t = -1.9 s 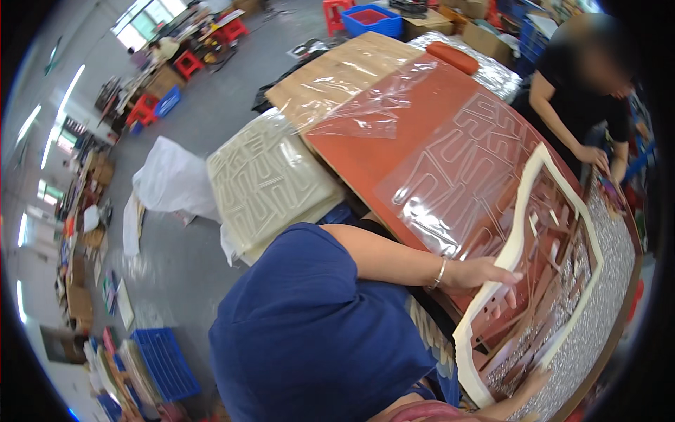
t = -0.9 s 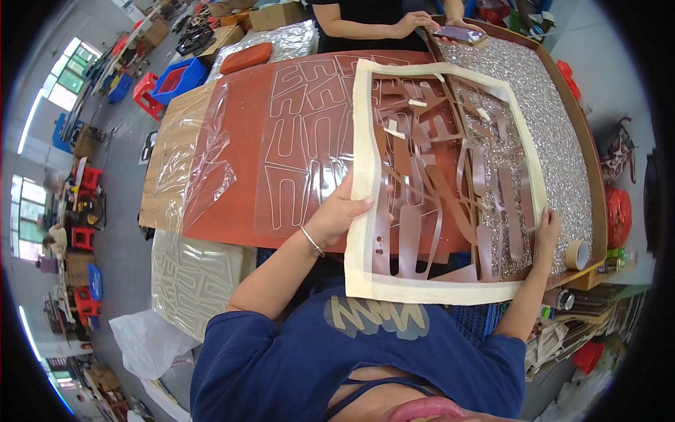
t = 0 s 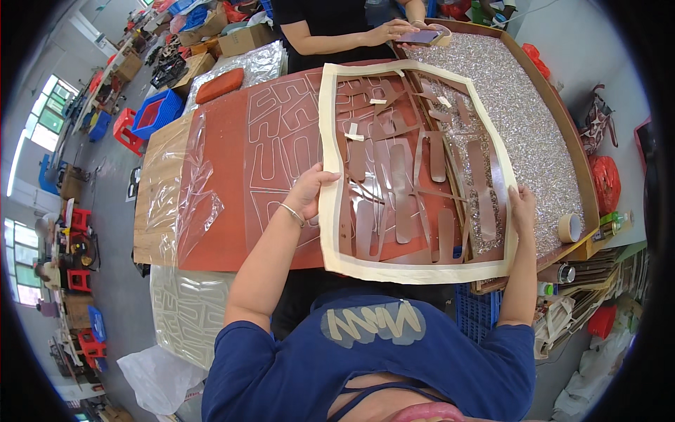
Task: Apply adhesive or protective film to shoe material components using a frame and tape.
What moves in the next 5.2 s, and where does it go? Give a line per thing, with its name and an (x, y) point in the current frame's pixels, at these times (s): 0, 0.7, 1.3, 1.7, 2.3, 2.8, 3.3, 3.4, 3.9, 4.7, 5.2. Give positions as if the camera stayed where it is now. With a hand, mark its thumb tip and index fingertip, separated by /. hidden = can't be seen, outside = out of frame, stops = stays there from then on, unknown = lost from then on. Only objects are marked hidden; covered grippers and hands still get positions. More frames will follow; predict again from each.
brown cut-out stencil with cream tape border: (418, 164) (388, 158) (313, 153) (320, 150) (326, 155) (326, 165) (329, 161) (332, 167) (334, 166) (332, 165) (330, 160)
left hand: (337, 177)/(341, 166) (286, 163)/(286, 132) (211, 187)/(204, 167) (221, 176)/(213, 158) (215, 164)/(217, 157) (222, 176)/(224, 168) (235, 178)/(238, 175) (239, 182)/(241, 179) (242, 184)/(243, 183) (246, 195)/(250, 194) (235, 192)/(238, 192)
right hand: (511, 187)/(511, 189) (504, 185)/(501, 175) (418, 146)/(416, 137) (420, 144)/(418, 135) (430, 160)/(428, 149) (428, 174)/(427, 172) (429, 179)/(432, 178) (428, 182)/(430, 180) (430, 180)/(434, 174) (434, 180)/(436, 175) (434, 171)/(430, 169)

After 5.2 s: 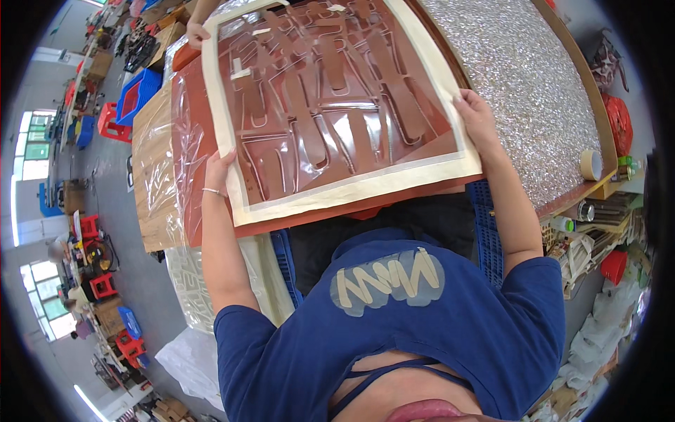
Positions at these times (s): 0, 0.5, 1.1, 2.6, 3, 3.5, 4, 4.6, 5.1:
brown cut-out stencil with cream tape border: (335, 93) (317, 94) (305, 75) (332, 99) (333, 99) (333, 100) (334, 100) (336, 104) (329, 107)
left hand: (234, 148)/(237, 147) (229, 168)/(265, 173) (210, 185)/(254, 175) (239, 189)/(240, 169) (245, 187)/(246, 167) (246, 186)/(247, 168) (245, 185)/(245, 174) (245, 188)/(247, 175) (250, 185)/(251, 178)
right hand: (455, 97)/(449, 95) (435, 124)/(429, 126) (473, 45)/(455, 43) (453, 133)/(461, 103) (451, 136)/(456, 107) (449, 138)/(449, 117) stops

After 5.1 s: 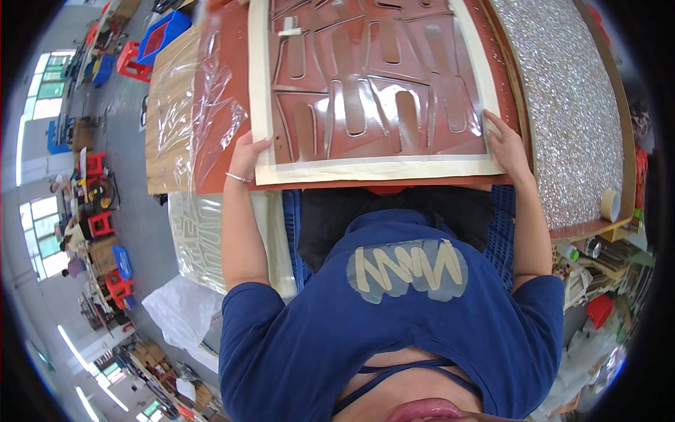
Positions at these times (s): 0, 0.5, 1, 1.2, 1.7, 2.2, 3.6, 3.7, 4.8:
brown cut-out stencil with cream tape border: (371, 72) (366, 72) (361, 74) (362, 73) (366, 66) (370, 69) (358, 79) (358, 80) (352, 65)
left hand: (271, 138)/(272, 131) (273, 139)/(271, 140) (275, 145)/(270, 149) (275, 145)/(270, 151) (274, 146)/(267, 153) (299, 154)/(280, 132) (285, 179)/(270, 170) (289, 178)/(275, 168) (304, 168)/(299, 165)
right hand: (491, 132)/(486, 109) (490, 130)/(487, 110) (492, 130)/(491, 110) (493, 130)/(492, 110) (493, 133)/(491, 113) (489, 136)/(487, 113) (314, 186)/(303, 163) (314, 184)/(304, 162) (289, 157)/(292, 154)

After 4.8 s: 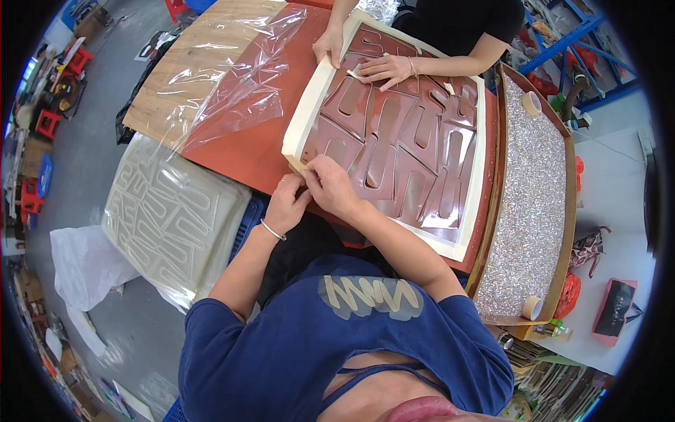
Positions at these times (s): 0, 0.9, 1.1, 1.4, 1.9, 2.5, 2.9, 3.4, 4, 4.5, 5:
brown cut-out stencil with cream tape border: (403, 132) (418, 104) (429, 103) (415, 132) (432, 135) (486, 140) (494, 113) (495, 108) (519, 120) (592, 161) (524, 147)
left hand: (310, 191)/(305, 185) (289, 188)/(299, 174) (288, 191)/(291, 173) (293, 168)/(300, 156) (384, 174)/(387, 141) (453, 114)/(456, 84) (479, 39)/(484, 20) (485, 62)/(479, 40) (522, 90)/(523, 74) (599, 114)/(602, 79) (533, 106)/(551, 85)
right hand: (307, 173)/(311, 173) (464, 60)/(460, 67) (479, 46)/(476, 47) (344, 177)/(343, 164) (381, 244)/(388, 224) (424, 176)/(430, 165) (416, 175)/(431, 161) (424, 184)/(429, 181) (395, 143)/(406, 136) (409, 137)/(418, 134) (464, 169)/(462, 167)

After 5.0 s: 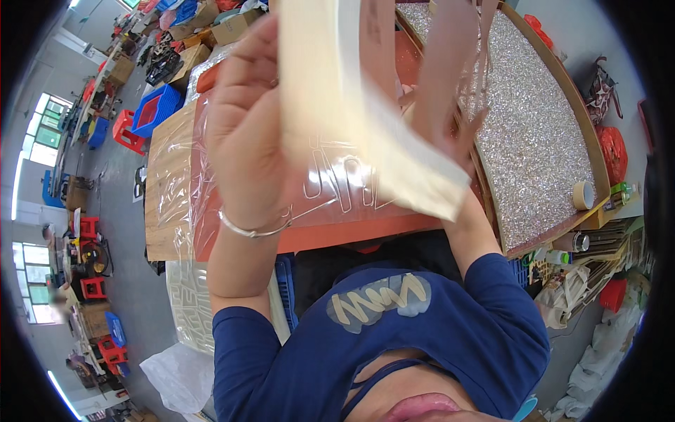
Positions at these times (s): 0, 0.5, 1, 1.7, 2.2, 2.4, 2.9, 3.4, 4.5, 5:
brown cut-out stencil with cream tape border: (411, 69) (406, 63) (393, 81) (323, 133) (328, 145) (332, 140) (333, 145) (338, 150) (342, 147) (339, 152)
left hand: (259, 91)/(266, 45) (352, 80)/(379, 87) (315, 114)/(336, 83) (215, 187)/(221, 175) (242, 204)/(245, 201) (249, 204)/(253, 205) (235, 208)/(239, 206) (239, 211)/(242, 208) (244, 214)/(247, 212) (246, 211)/(249, 210)
right hand: (406, 125)/(409, 123) (480, 134)/(466, 125) (517, 140)/(496, 116) (467, 175)/(451, 154) (451, 179)/(439, 162) (461, 170)/(450, 157) (456, 175)/(450, 166) (450, 181)/(458, 156) (446, 186)/(447, 167) (447, 185)/(444, 168)

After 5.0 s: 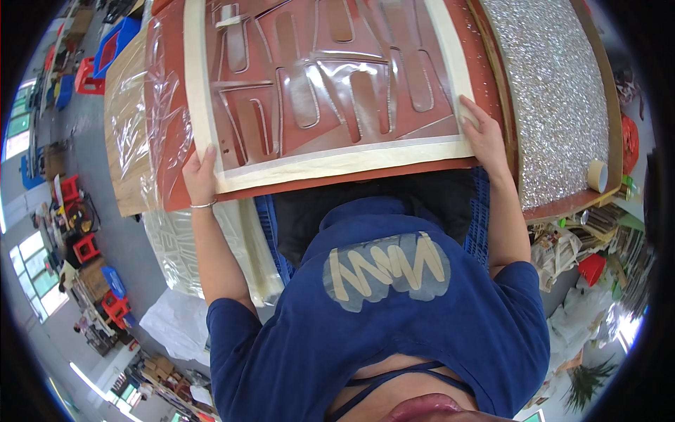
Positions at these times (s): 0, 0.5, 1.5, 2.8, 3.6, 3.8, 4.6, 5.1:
brown cut-out stencil with cream tape border: (327, 63) (320, 61) (316, 58) (326, 59) (331, 60) (327, 59) (309, 58) (309, 58)
left hand: (210, 146)/(214, 143) (221, 145)/(224, 146) (225, 144)/(224, 144) (278, 164)/(256, 135) stops
right hand: (464, 119)/(462, 98) (466, 119)/(463, 99) (468, 117)/(464, 97) (466, 119)/(463, 105) (469, 127)/(467, 116) (472, 127)/(471, 120) (382, 73)/(379, 70) (337, 102)/(333, 85)

